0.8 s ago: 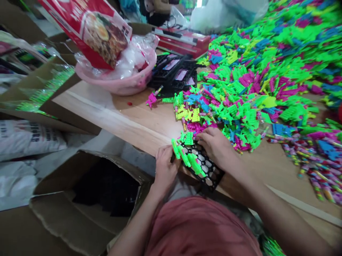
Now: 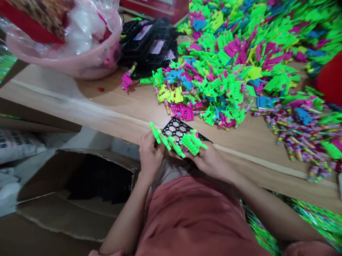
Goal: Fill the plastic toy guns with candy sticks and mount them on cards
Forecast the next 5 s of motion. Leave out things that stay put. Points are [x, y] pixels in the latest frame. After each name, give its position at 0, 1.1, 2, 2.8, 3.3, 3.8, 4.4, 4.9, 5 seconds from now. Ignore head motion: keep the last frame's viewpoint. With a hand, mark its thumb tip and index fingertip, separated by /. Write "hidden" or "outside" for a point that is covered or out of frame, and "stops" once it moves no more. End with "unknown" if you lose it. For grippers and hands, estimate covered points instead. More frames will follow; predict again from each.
black honeycomb rack: [177, 137] [175, 140] [172, 135] [175, 134] [176, 136] [176, 135] [189, 146] [190, 147] [190, 149]
green toy gun: [155, 132] [139, 129] [137, 126] [138, 123] [141, 123] [142, 123] [158, 132] [161, 133] [160, 134]
green toy gun: [165, 141] [150, 136] [147, 133] [148, 129] [151, 129] [152, 131] [166, 141] [170, 143] [169, 144]
green toy gun: [176, 147] [162, 143] [158, 140] [159, 136] [161, 135] [162, 138] [177, 151] [180, 154] [180, 154]
green toy gun: [193, 142] [174, 149] [169, 147] [170, 143] [172, 143] [173, 144] [188, 162] [191, 164] [190, 165]
pink toy gun: [184, 112] [182, 117] [185, 155] [184, 151] [186, 152] [184, 152] [200, 175] [202, 177] [202, 177]
green toy gun: hidden hidden hidden [231, 124] [215, 145] [196, 161] [210, 189] [214, 193] [214, 194]
green toy gun: hidden hidden hidden hidden hidden hidden [226, 106] [197, 116] [188, 121]
left hand: [163, 141]/[163, 133] [150, 138]/[150, 129] [150, 137]/[150, 127] [153, 133]/[151, 126] [153, 134]/[151, 125] [154, 134]/[153, 125] [166, 140]/[166, 132] stops
right hand: [186, 153]/[182, 154] [195, 124]/[191, 118] [187, 153]/[180, 153] [238, 127]/[236, 126] [199, 155]/[197, 152] [197, 161]/[186, 159] [229, 120]/[223, 119] [183, 128]/[186, 128] [177, 129]/[178, 129]

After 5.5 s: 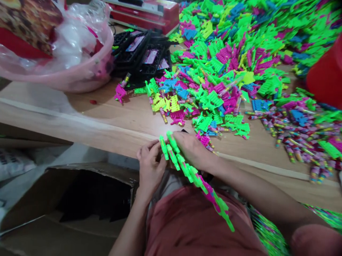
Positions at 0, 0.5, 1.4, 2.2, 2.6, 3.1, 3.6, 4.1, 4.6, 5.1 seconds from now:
black honeycomb rack: [191, 158] [191, 157] [187, 155] [193, 156] [189, 155] [186, 149] [188, 154] [186, 153] [183, 149] [187, 152]
green toy gun: [164, 148] [158, 145] [161, 147] [157, 143] [155, 143] [157, 146] [149, 144] [149, 143] [151, 145] [146, 143]
green toy gun: [173, 158] [168, 155] [170, 158] [167, 154] [165, 155] [167, 157] [160, 155] [159, 154] [162, 155] hidden
green toy gun: [184, 168] [180, 166] [181, 170] [180, 165] [177, 167] [178, 169] [172, 165] [172, 165] [174, 165] hidden
green toy gun: [197, 179] [192, 178] [193, 181] [192, 176] [190, 177] [190, 180] [185, 174] [185, 175] [187, 176] hidden
pink toy gun: [209, 193] [205, 191] [205, 194] [205, 191] [202, 191] [201, 193] [197, 186] [197, 187] [198, 186] [194, 183]
green toy gun: [224, 213] [219, 210] [219, 212] [219, 209] [216, 209] [215, 210] [211, 203] [211, 202] [212, 200] [208, 196]
green toy gun: [173, 142] [167, 139] [169, 143] [166, 138] [163, 139] [166, 142] [158, 139] [158, 139] [160, 139] [155, 137]
green toy gun: hidden [203, 123] [184, 145] [176, 146] [173, 147] [176, 151] [168, 147] [168, 146] [170, 147] [163, 143]
pink toy gun: [203, 139] [203, 139] [203, 139] [198, 143] [216, 142] [191, 156] [182, 152] [181, 153] [184, 154] [177, 152]
green toy gun: hidden hidden hidden hidden hidden [198, 125] [196, 130] [214, 144] [200, 157] [188, 161]
left hand: [164, 154]/[166, 145] [166, 153]/[165, 147] [165, 155]/[165, 147] [165, 154]/[165, 151] [163, 153]/[164, 151] [165, 153]/[165, 150] [159, 153]/[160, 153] [160, 153]/[160, 154] [161, 154]/[161, 154] [159, 152]/[157, 154]
right hand: [174, 148]/[170, 148] [214, 129]/[211, 129] [182, 152]/[177, 153] [211, 150]/[208, 148] [197, 152]/[199, 151] [186, 161]/[180, 162] [207, 141]/[206, 138] [202, 151]/[203, 148] [195, 164]/[190, 167] [218, 138]/[213, 137]

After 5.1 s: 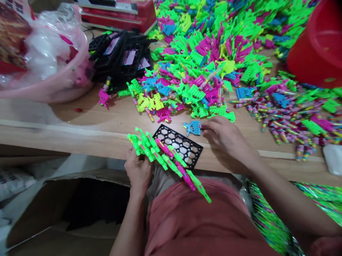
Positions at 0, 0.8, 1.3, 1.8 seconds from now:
black honeycomb rack: [176, 148] [173, 145] stops
green toy gun: [134, 144] [133, 144] [126, 141] [127, 141]
pink toy gun: [185, 177] [183, 177] [175, 170] [177, 170]
green toy gun: [199, 187] [197, 188] [188, 179] [190, 180]
pink toy gun: [165, 149] [163, 150] [154, 144] [156, 145]
green toy gun: [177, 156] [175, 157] [166, 151] [168, 151]
blue toy gun: [192, 128] [193, 155] [179, 160] [181, 160]
green toy gun: hidden hidden [217, 113] [201, 119]
left hand: [148, 152]/[147, 153] [149, 153]/[146, 155] [142, 149]/[140, 151] [144, 149]/[142, 151]
right hand: [203, 131]/[199, 130] [192, 162]/[187, 164] [224, 114]/[215, 113] [215, 119]/[210, 120]

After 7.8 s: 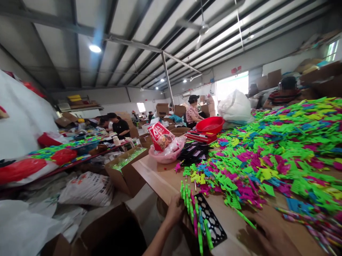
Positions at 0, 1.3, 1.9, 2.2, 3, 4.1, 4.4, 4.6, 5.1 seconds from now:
green toy gun: hidden hidden hidden [186, 188] [188, 195] [187, 194] stops
pink toy gun: [196, 225] [191, 219] [196, 232] [202, 241] [204, 250] [205, 252] [204, 252] [203, 253] [201, 250]
green toy gun: [200, 240] hidden [201, 246] outside outside outside outside stops
pink toy gun: hidden hidden [194, 202] [198, 206] [202, 214] [201, 213] [200, 211] stops
green toy gun: hidden hidden hidden [203, 217] [207, 228] [207, 228] [205, 226] [205, 227] [203, 226]
blue toy gun: [201, 221] [198, 217] [203, 228] [209, 238] [213, 245] [214, 245] [212, 244] [212, 245] [208, 243]
green toy gun: [208, 233] [202, 228] [211, 245] outside outside outside outside stops
green toy gun: [245, 218] [242, 211] [246, 209] [233, 195] [202, 188] [198, 190] [197, 191] stops
yellow toy gun: hidden hidden hidden [204, 176] [204, 176] [207, 182] [211, 190] [207, 192] [197, 194]
left hand: [188, 204]/[190, 200] [186, 195]/[188, 193] [187, 197]/[188, 198] [189, 199]/[189, 202] [190, 200]/[193, 200] [188, 201]/[191, 202] [189, 201]/[192, 199] [189, 201]/[191, 200] [188, 200]/[190, 201]
right hand: [249, 224]/[242, 216] [252, 220]/[242, 214] [243, 212]/[244, 216] [221, 199]/[222, 199] [198, 191]/[197, 192] [210, 189]/[209, 189] [201, 196]/[202, 195] [200, 197]/[200, 196] [202, 194]/[199, 192]

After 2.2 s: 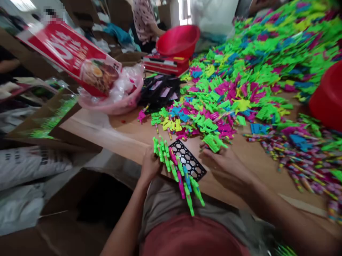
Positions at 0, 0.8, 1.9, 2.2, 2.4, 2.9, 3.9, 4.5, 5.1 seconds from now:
black honeycomb rack: [185, 162] [187, 169] [186, 164] [186, 163] [186, 167] [186, 169] [183, 162] stops
pink toy gun: [181, 186] [186, 196] [187, 195] [186, 196] [185, 197] [181, 193] [183, 194] [186, 196] [186, 198]
green toy gun: [189, 201] [194, 209] [194, 210] [193, 211] [193, 212] [189, 206] [192, 210] [194, 211] [195, 214]
pink toy gun: [173, 157] [178, 163] [177, 163] [175, 162] [176, 162] [173, 162] [174, 161] stops
green toy gun: [180, 166] [185, 174] [185, 174] [183, 173] [183, 173] [180, 172] [181, 172] hidden hidden
blue toy gun: [188, 180] [193, 188] [193, 186] [191, 186] [191, 187] [187, 184] [189, 184] [192, 187] [193, 189]
green toy gun: [197, 191] [203, 201] [203, 199] [202, 199] [202, 200] [198, 197] [201, 198] [203, 200] [203, 201]
green toy gun: [214, 142] [175, 140] [170, 142] [169, 143] [169, 143] [166, 143] [167, 142] [169, 143] [168, 145]
yellow toy gun: [176, 125] [176, 125] [182, 132] [186, 140] [181, 142] [171, 149] [173, 149] [175, 150] [174, 151]
green toy gun: hidden hidden hidden hidden hidden [207, 136] [189, 145] [194, 143] [189, 148]
right hand: [202, 151]/[201, 148] [172, 145]/[171, 147] [186, 141]/[185, 141] [176, 149]/[177, 148] [174, 151]/[174, 150] [177, 148]/[173, 147] [181, 156]/[183, 158] [181, 152]/[181, 151] [180, 157]/[178, 156]

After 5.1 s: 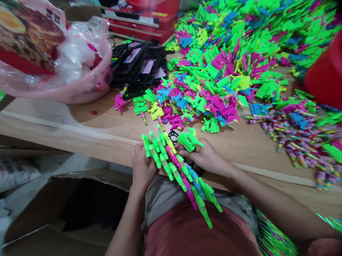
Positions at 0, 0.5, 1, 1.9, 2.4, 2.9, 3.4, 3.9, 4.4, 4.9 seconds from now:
black honeycomb rack: [181, 154] [178, 151] [182, 153] [178, 149] [178, 150] [177, 154] [179, 150] [178, 148] [179, 145] [182, 150]
pink toy gun: [191, 196] [186, 188] [183, 182] [187, 185] [175, 178] [173, 185] [186, 184] [190, 185] [185, 179] [178, 174]
green toy gun: [203, 211] [198, 203] [195, 194] [199, 198] [185, 189] [183, 196] [198, 196] [202, 199] [197, 191] [188, 185]
pink toy gun: [173, 157] [169, 154] [167, 151] [170, 152] hidden hidden hidden hidden hidden hidden
blue toy gun: [197, 183] [191, 177] [188, 171] [191, 174] [179, 167] [177, 175] [191, 174] [194, 176] [189, 170] [183, 167]
green toy gun: [211, 196] [205, 189] [201, 182] [205, 184] [192, 177] [188, 182] [204, 184] [208, 185] [202, 178] [194, 173]
green toy gun: [161, 137] [158, 134] [155, 132] [158, 133] hidden hidden hidden hidden hidden hidden
yellow toy gun: [169, 144] [166, 141] [163, 138] [166, 139] [158, 137] [155, 141] [165, 144] [169, 145] [166, 142] [161, 138]
green toy gun: [189, 140] [177, 148] [172, 145] [176, 146] [166, 144] hidden hidden hidden hidden hidden
pink toy gun: [217, 105] [217, 105] [215, 102] [192, 154] [171, 157] [173, 157] [186, 157] [190, 159] [191, 155] [187, 155]
pink toy gun: [229, 114] [229, 114] [229, 114] [229, 114] [229, 114] [229, 114] [211, 140] [208, 153] hidden hidden
left hand: [156, 153]/[156, 152] [155, 153]/[155, 151] [153, 152]/[153, 151] [155, 153]/[155, 152] [151, 151]/[150, 151] [153, 151]/[149, 148] [155, 152]/[154, 150] [156, 151]/[156, 149] [157, 151]/[155, 153] [154, 148]/[153, 151]
right hand: [179, 152]/[177, 150] [179, 151]/[175, 150] [227, 97]/[221, 98] [191, 160]/[186, 161] [220, 127]/[211, 126] unknown

